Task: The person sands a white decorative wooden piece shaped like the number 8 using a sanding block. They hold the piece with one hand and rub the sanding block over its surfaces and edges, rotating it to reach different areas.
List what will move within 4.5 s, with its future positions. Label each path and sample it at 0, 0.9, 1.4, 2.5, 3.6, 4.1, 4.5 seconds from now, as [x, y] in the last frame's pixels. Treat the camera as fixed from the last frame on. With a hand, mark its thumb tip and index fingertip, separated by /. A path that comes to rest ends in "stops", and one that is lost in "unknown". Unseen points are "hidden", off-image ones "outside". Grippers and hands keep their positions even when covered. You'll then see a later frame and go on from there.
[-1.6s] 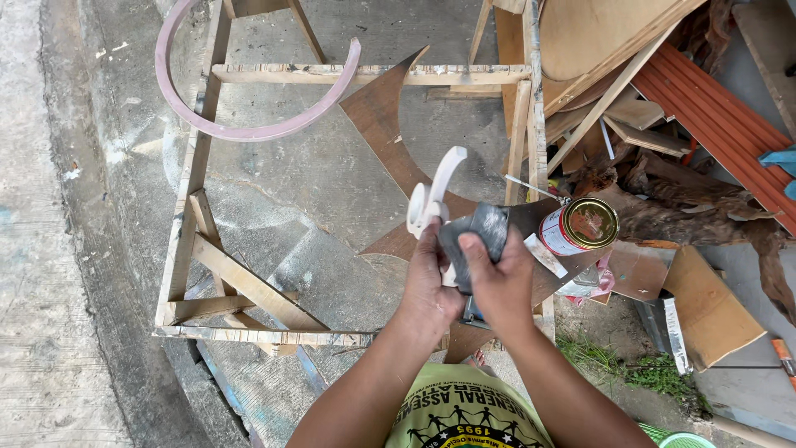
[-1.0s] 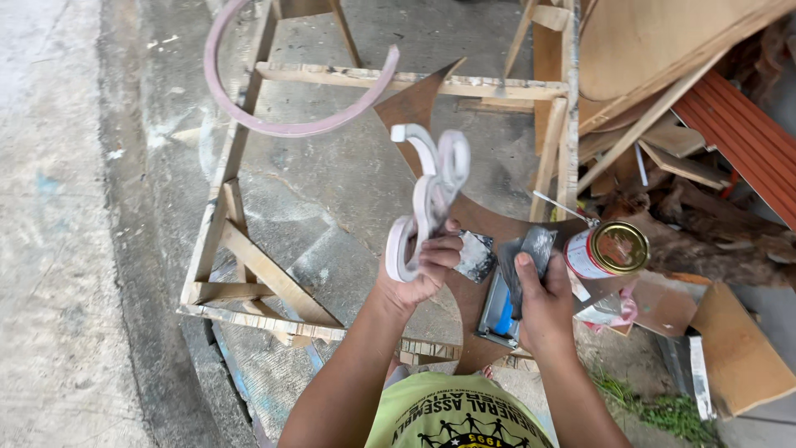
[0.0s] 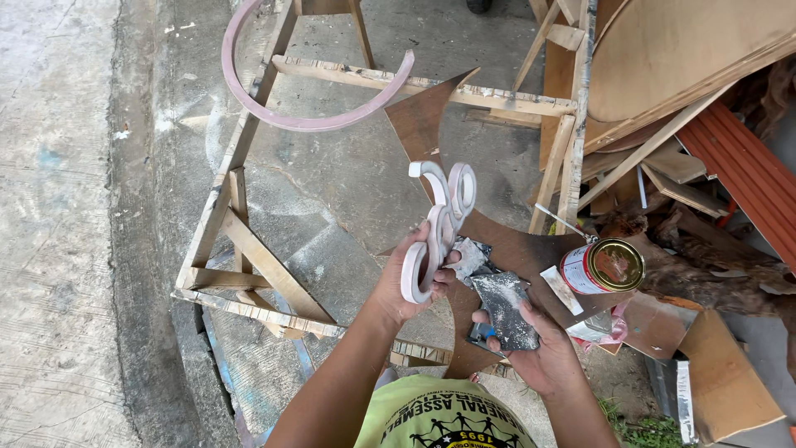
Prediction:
white curly wooden cutout: [440, 224] [457, 225] [449, 220] [461, 227] [462, 230] [463, 232] [468, 237]
dark gray folded sandpaper: [506, 311] [463, 272] [464, 265] [472, 278] [476, 292] [477, 296] [474, 276]
left hand: [428, 227]/[448, 242] [442, 237]/[442, 215] [439, 237]/[426, 205] [447, 242]/[437, 211] [454, 247]/[439, 211] [453, 248]/[438, 209] [460, 251]/[444, 217]
right hand: [522, 302]/[502, 285] [479, 306]/[460, 257] [472, 303]/[466, 245] [482, 318]/[475, 255] [483, 333]/[473, 275] [487, 338]/[473, 279] [471, 329]/[479, 263]

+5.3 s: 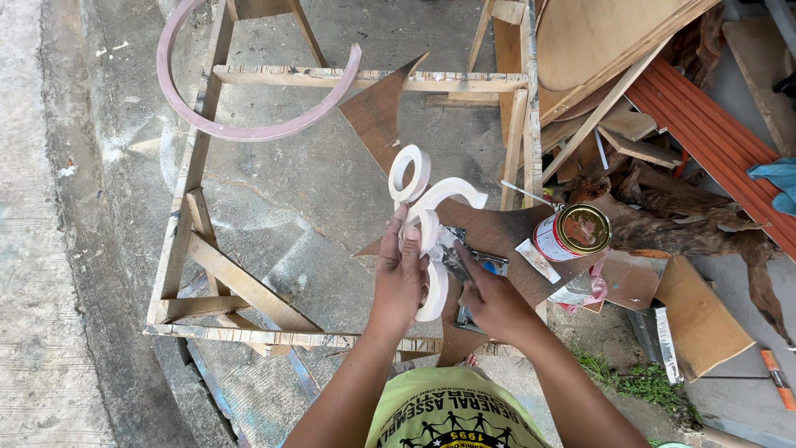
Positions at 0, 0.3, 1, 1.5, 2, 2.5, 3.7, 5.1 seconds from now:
white curly wooden cutout: [427, 224] [407, 240] [419, 262] [419, 255] [422, 256] [421, 244] [451, 254] [475, 253]
dark gray folded sandpaper: [455, 263] [488, 278] [493, 273] [462, 293] [459, 302] [462, 302] [502, 284] [510, 246]
left hand: [412, 233]/[405, 209] [389, 241]/[394, 225] [409, 274]/[406, 253] [442, 287]/[446, 295] [457, 302]/[433, 314] [434, 280]/[439, 293] [440, 275]/[449, 268] [465, 263]/[480, 277]
right hand: [473, 293]/[461, 244] [513, 272]/[504, 273] [490, 278]/[504, 255] [483, 301]/[468, 285] [466, 292]/[467, 297] [466, 287]/[476, 301] [492, 281]/[492, 268] [481, 241]/[492, 240]

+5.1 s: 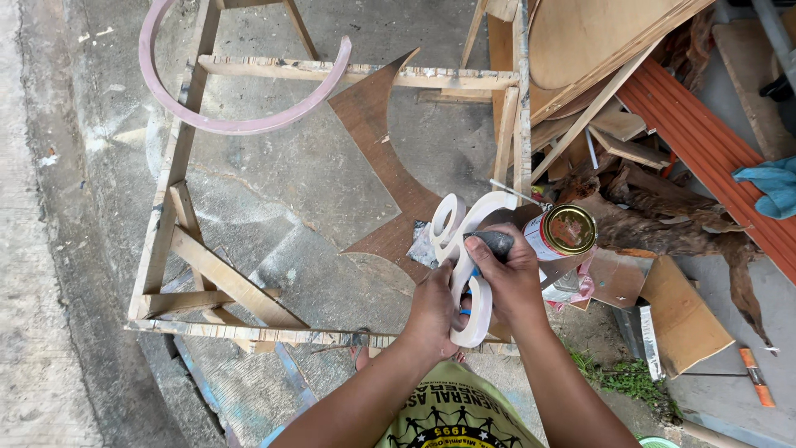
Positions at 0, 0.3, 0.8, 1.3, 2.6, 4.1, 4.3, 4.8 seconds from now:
white curly wooden cutout: [458, 253] [461, 247] [452, 243] [450, 245] [443, 242] [444, 244] [439, 238] [436, 236]
dark gray folded sandpaper: [493, 246] [486, 261] [482, 250] [474, 243] [478, 248] [474, 248] [471, 246] [464, 250]
left hand: [448, 262]/[463, 276] [457, 260]/[473, 274] [431, 249]/[445, 257] [437, 240]/[447, 255] [422, 246]/[437, 256] [431, 245]/[445, 256] [423, 237]/[439, 252] [421, 235]/[433, 241]
right hand: [463, 241]/[475, 240] [455, 257]/[470, 254] [445, 241]/[465, 249] [447, 222]/[460, 234] [456, 241]/[468, 236] [449, 220]/[458, 229] [443, 245]/[459, 245] [438, 228]/[447, 235]

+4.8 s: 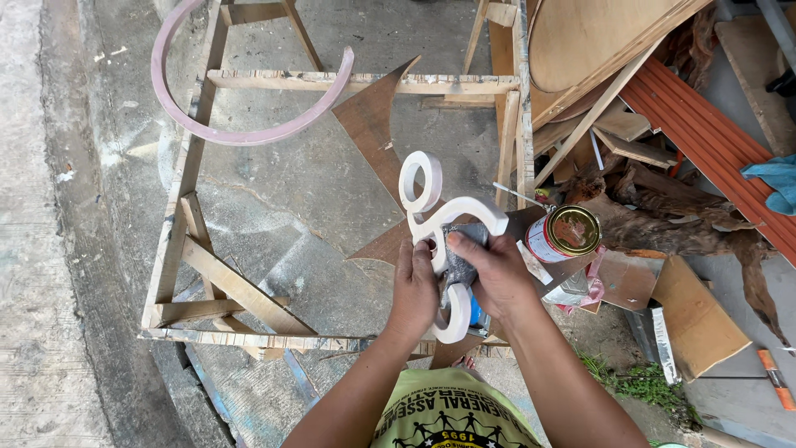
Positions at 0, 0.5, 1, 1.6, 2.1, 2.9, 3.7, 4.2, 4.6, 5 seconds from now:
dark gray folded sandpaper: [464, 251] [468, 255] [468, 264] [467, 278] [511, 254] [456, 277] [456, 278] [461, 273] [451, 278] [453, 286]
left hand: [421, 238]/[434, 244] [421, 243]/[436, 249] [413, 247]/[426, 250] [411, 251]/[425, 255] [417, 250]/[412, 243] [437, 263]/[421, 242] [430, 247]/[412, 223] [437, 254]/[420, 228] [427, 250]/[408, 223] [434, 254]/[421, 232]
right hand: [437, 231]/[447, 237] [443, 235]/[452, 233] [453, 238]/[460, 228] [459, 250]/[461, 241] [515, 221]/[523, 222] [445, 232]/[453, 230] [449, 233]/[457, 238] [451, 228]/[460, 231] [444, 237]/[451, 239] [447, 241]/[455, 242]

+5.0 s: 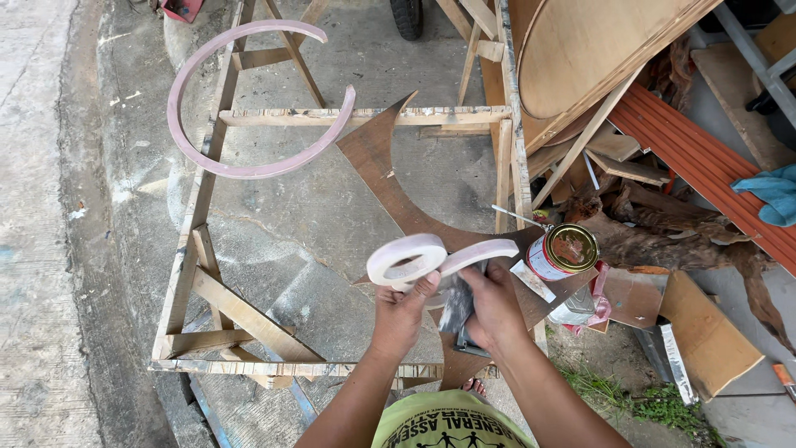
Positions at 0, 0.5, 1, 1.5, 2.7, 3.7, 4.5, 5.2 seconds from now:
white curly wooden cutout: [442, 266] [438, 266] [451, 268] [450, 270] [424, 269] [391, 259] [440, 288] [450, 293]
dark gray folded sandpaper: [456, 302] [454, 303] [457, 297] [464, 302] [469, 305] [469, 309] [468, 262] [492, 259]
left hand: [436, 272]/[424, 252] [430, 272]/[417, 254] [442, 281]/[437, 263] [439, 280]/[432, 262] [415, 272]/[407, 255] [370, 242]/[383, 257] [429, 273]/[442, 276] [439, 275]/[456, 286]
right hand: [449, 260]/[456, 261] [444, 261]/[450, 263] [448, 249]/[452, 254] [440, 258]/[449, 262] [459, 267]/[469, 262] [464, 274]/[471, 279] [449, 260]/[466, 249] [469, 261]/[486, 265]

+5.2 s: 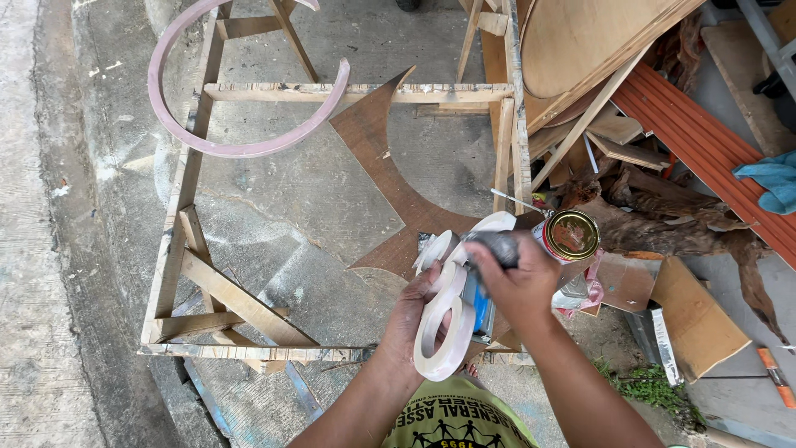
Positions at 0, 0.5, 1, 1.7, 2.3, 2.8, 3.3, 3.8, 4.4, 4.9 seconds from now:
white curly wooden cutout: [450, 284] [450, 285] [448, 294] [442, 289] [434, 285] [434, 279] [446, 274] [432, 276] [437, 275] [424, 276]
dark gray folded sandpaper: [495, 249] [490, 256] [478, 277] [484, 253] [464, 259] [464, 245] [466, 242] [456, 245] [465, 235] [446, 236]
left hand: [438, 265]/[456, 276] [437, 267]/[454, 271] [436, 278]/[452, 285] [430, 279]/[451, 280] [417, 265]/[439, 270] [417, 268]/[438, 271] [426, 266]/[442, 266] [414, 271]/[432, 266] [416, 271]/[433, 266] [405, 274]/[421, 271]
right hand: [471, 251]/[488, 255] [470, 261]/[494, 264] [467, 268]/[473, 271] [459, 251]/[489, 228] [438, 260]/[433, 243] [444, 239]/[466, 198] [445, 245]/[462, 207] [433, 256]/[462, 204] [461, 222]/[471, 197] [432, 233]/[450, 197]

